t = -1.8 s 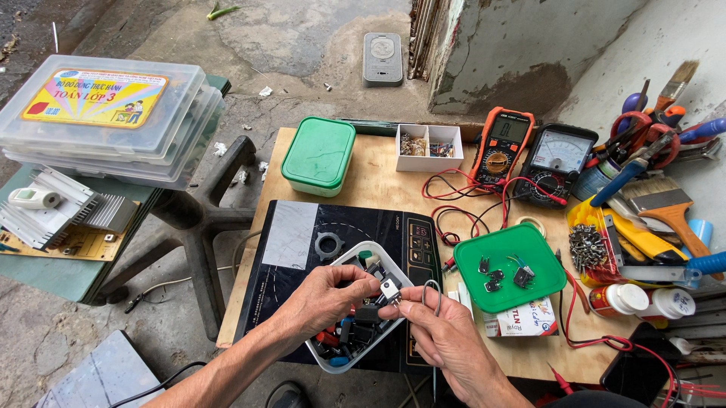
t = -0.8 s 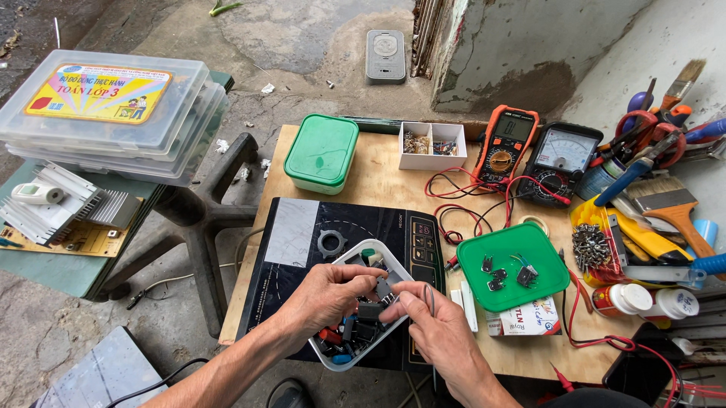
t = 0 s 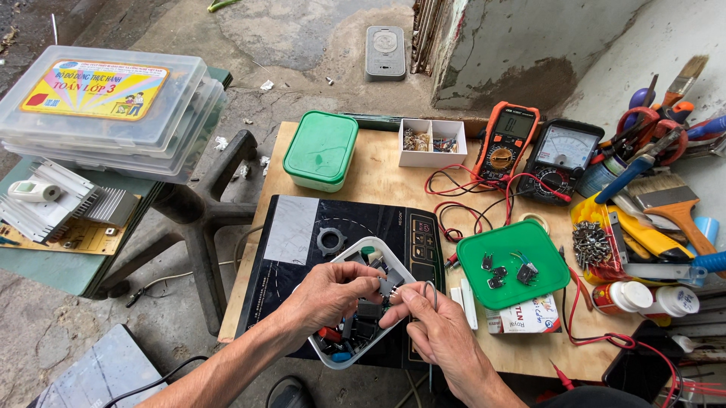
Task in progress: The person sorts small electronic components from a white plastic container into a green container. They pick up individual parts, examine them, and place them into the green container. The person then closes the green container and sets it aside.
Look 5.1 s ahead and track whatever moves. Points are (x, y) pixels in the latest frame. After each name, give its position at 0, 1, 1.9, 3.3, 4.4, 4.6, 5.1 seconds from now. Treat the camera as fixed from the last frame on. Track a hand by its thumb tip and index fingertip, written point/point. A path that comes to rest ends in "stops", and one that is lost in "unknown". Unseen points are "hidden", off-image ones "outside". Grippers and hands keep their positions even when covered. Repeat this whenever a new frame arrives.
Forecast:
metal tweezers with looped end: (432, 318) (435, 322) (433, 320) (421, 308) (516, 238) (463, 248) (393, 259)
flat black rectifier chip: hidden hidden hidden (387, 297) (467, 235) (413, 240) (354, 251)
small black chip with metal back: (387, 289) (393, 297) (393, 300) (376, 287) (392, 292) (381, 277) (338, 259)
left hand: (378, 278)/(384, 281) (389, 294)/(374, 308) (389, 293)/(372, 306) (380, 273)/(371, 291) (385, 287)/(399, 265) (391, 254)/(404, 255) (342, 236)/(348, 245)
right hand: (406, 288)/(395, 299) (415, 286)/(398, 291) (411, 289)/(394, 294) (402, 295)/(395, 315) (485, 232)/(480, 242) (429, 238)/(424, 248) (364, 258)/(354, 274)

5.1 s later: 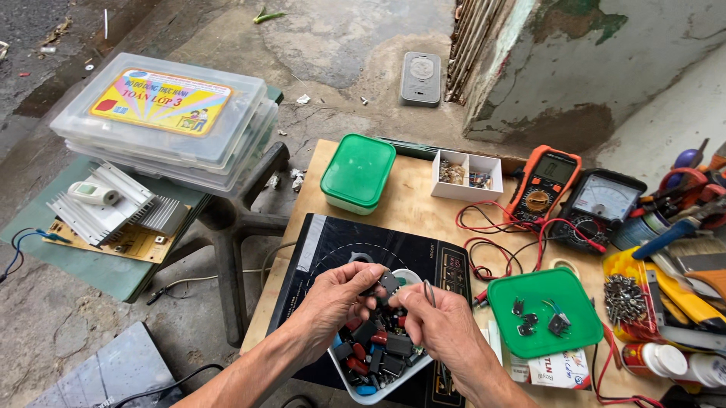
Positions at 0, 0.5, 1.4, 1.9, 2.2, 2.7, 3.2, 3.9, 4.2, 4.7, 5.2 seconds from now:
metal tweezers with looped end: (430, 298) (416, 302) (414, 304) (489, 302) (525, 301) (575, 299) (592, 290) (586, 292) (478, 306) (443, 314) (431, 299)
flat black rectifier chip: (389, 283) (386, 280) (392, 279) (481, 249) (552, 274) (558, 295) (566, 296) stops
small black chip with metal back: (373, 290) (369, 285) (368, 285) (387, 295) (408, 307) (529, 295) hidden hidden hidden hidden hidden
left hand: (380, 268)/(384, 277) (377, 263)/(389, 268) (365, 252)/(390, 267) (382, 292)/(392, 273) (405, 306)/(402, 304) (531, 296)/(519, 300) (556, 311)/(550, 318) (405, 339)/(391, 342) (388, 316)/(417, 295) (359, 350)/(366, 344) (376, 338)/(367, 326)
right hand: (400, 293)/(389, 308) (392, 295)/(382, 315) (401, 297)/(397, 309) (490, 262)/(486, 260) (563, 287)/(559, 297) (569, 301)/(567, 315) (591, 290)/(587, 310) (587, 252)/(546, 275) (468, 282)/(450, 296) (428, 295)/(431, 319) (416, 285)/(408, 294)

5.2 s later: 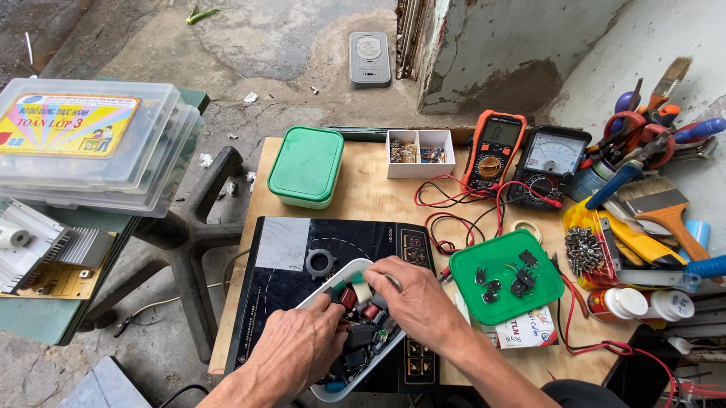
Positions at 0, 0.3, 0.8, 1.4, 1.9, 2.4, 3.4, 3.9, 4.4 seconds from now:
metal tweezers with looped end: (385, 288) (382, 286) (395, 286) (396, 285) (404, 287) (408, 283) (416, 288) (400, 290) (406, 293)
left hand: (343, 334)/(333, 323) (347, 331)/(326, 319) (350, 322)/(333, 318) (340, 316)/(340, 316) (338, 325)/(317, 328) (355, 330)/(347, 316) (362, 342)/(358, 338) (371, 342)/(370, 292) (372, 335)/(377, 342)
right hand: (367, 276)/(362, 286) (368, 268)/(366, 292) (376, 279)/(390, 301) (364, 279)/(361, 292) (376, 272)/(385, 311) (380, 273)/(392, 313) (387, 273)/(404, 310) (381, 279)/(381, 301) (384, 282)/(396, 315)

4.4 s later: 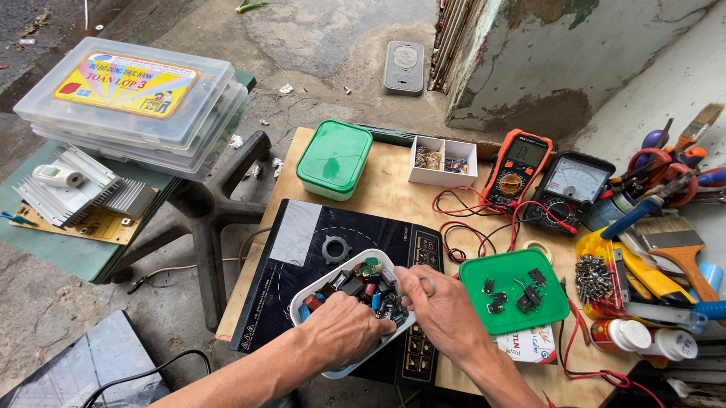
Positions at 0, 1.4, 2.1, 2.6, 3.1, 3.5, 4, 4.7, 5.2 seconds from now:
metal tweezers with looped end: (419, 287) (476, 290) (552, 300) (553, 304) (599, 305) (602, 298) (547, 297) (560, 307) (552, 291)
left hand: (377, 325)/(380, 333) (387, 305)/(385, 308) (382, 290)/(396, 281) (383, 281)/(391, 284) (378, 287)/(381, 294) (415, 282)/(427, 266) (437, 328)/(434, 322) (418, 302)/(417, 293) (405, 304)/(408, 296)
right hand: (399, 273)/(405, 306) (473, 255)/(445, 288) (554, 252)/(537, 303) (554, 257)/(539, 307) (604, 252)/(572, 305) (581, 285)/(611, 319) (531, 291)/(544, 297) (544, 310)/(540, 311) (539, 284)/(549, 281)

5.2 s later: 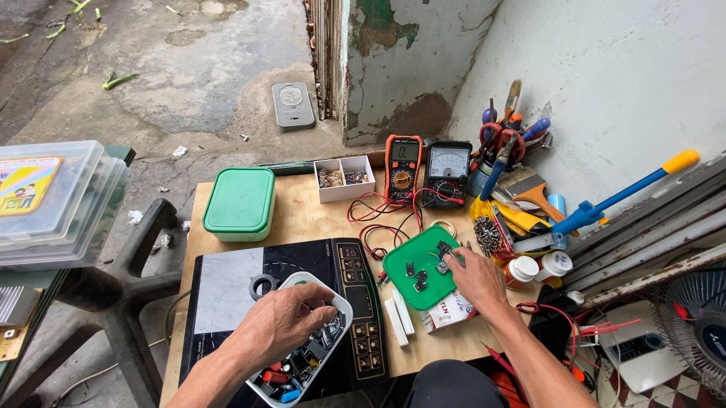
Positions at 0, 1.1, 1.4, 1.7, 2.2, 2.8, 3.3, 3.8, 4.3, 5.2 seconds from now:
white plastic container of components: (295, 339) (295, 339) (295, 339) (295, 339) (293, 338) (283, 328) (282, 317) stops
loose green plastic lid: (425, 266) (425, 266) (425, 266) (425, 266) (425, 266) (425, 266) (425, 266) (425, 266) (428, 267) (403, 267)
metal tweezers with looped end: (457, 258) (451, 263) (461, 261) (347, 294) (332, 275) (319, 287) (449, 218) (453, 247) (458, 257) (477, 272)
flat black rectifier chip: (445, 247) (445, 247) (445, 247) (445, 247) (445, 247) (445, 247) (445, 247) (443, 250) (446, 263) (452, 289)
black component with wire leads: (444, 265) (450, 263) (446, 263) (331, 294) hidden hidden hidden hidden hidden hidden
bunch of small black transistors: (417, 278) (417, 278) (417, 278) (417, 278) (417, 278) (417, 278) (417, 278) (417, 278) (417, 278) (388, 281)
left hand: (331, 312)/(334, 305) (320, 319)/(322, 311) (313, 315)/(321, 309) (264, 298)/(261, 287) (242, 363)/(245, 396) (220, 349)/(229, 359) (235, 323)/(229, 300) (396, 309)/(382, 296) (405, 287)/(401, 292) (376, 293)/(372, 302)
right hand: (445, 256)/(454, 252) (449, 267)/(456, 269) (452, 261)/(449, 275) (340, 299)/(351, 311) (336, 276)/(355, 285) (335, 291)/(341, 299) (435, 218)/(436, 234) (442, 255)/(448, 244) (447, 264)/(457, 263) (470, 277)/(467, 286)

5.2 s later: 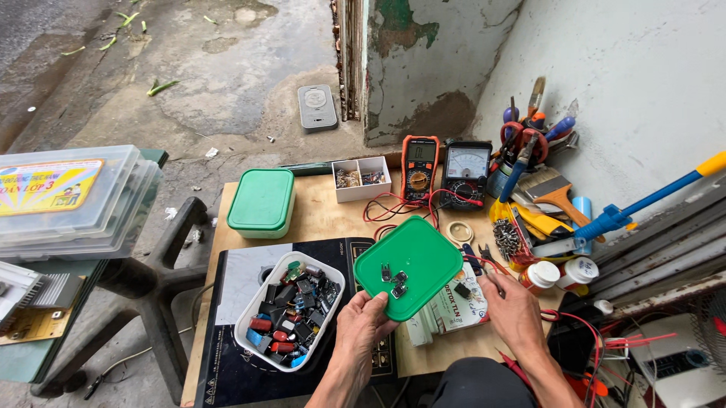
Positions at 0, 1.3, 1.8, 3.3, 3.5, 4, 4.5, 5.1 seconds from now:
white plastic container of components: (290, 312) (290, 312) (290, 312) (290, 312) (290, 312) (294, 320) (295, 320) (281, 296)
loose green plastic lid: (408, 267) (524, 271) (570, 287) (285, 308) (281, 313) (281, 313) (281, 313) (263, 285)
metal tweezers with looped end: (490, 275) hidden hidden (332, 246) (325, 249) (329, 254) (333, 254) (345, 236)
bunch of small black transistors: (395, 281) (441, 280) hidden (448, 283) stops
left hand: (384, 293)/(380, 301) (439, 257)/(443, 255) (466, 270)/(477, 260) (249, 336)/(235, 324) (243, 338)/(225, 326) (236, 336)/(237, 329) (238, 340)/(239, 332) (261, 316)/(228, 307)
right hand: (482, 280)/(479, 289) (535, 302)/(537, 305) (586, 315)/(593, 307) (321, 258)/(333, 268) (317, 261)/(330, 270) (319, 265)/(333, 273) (318, 265)/(339, 273) (328, 239)/(343, 252)

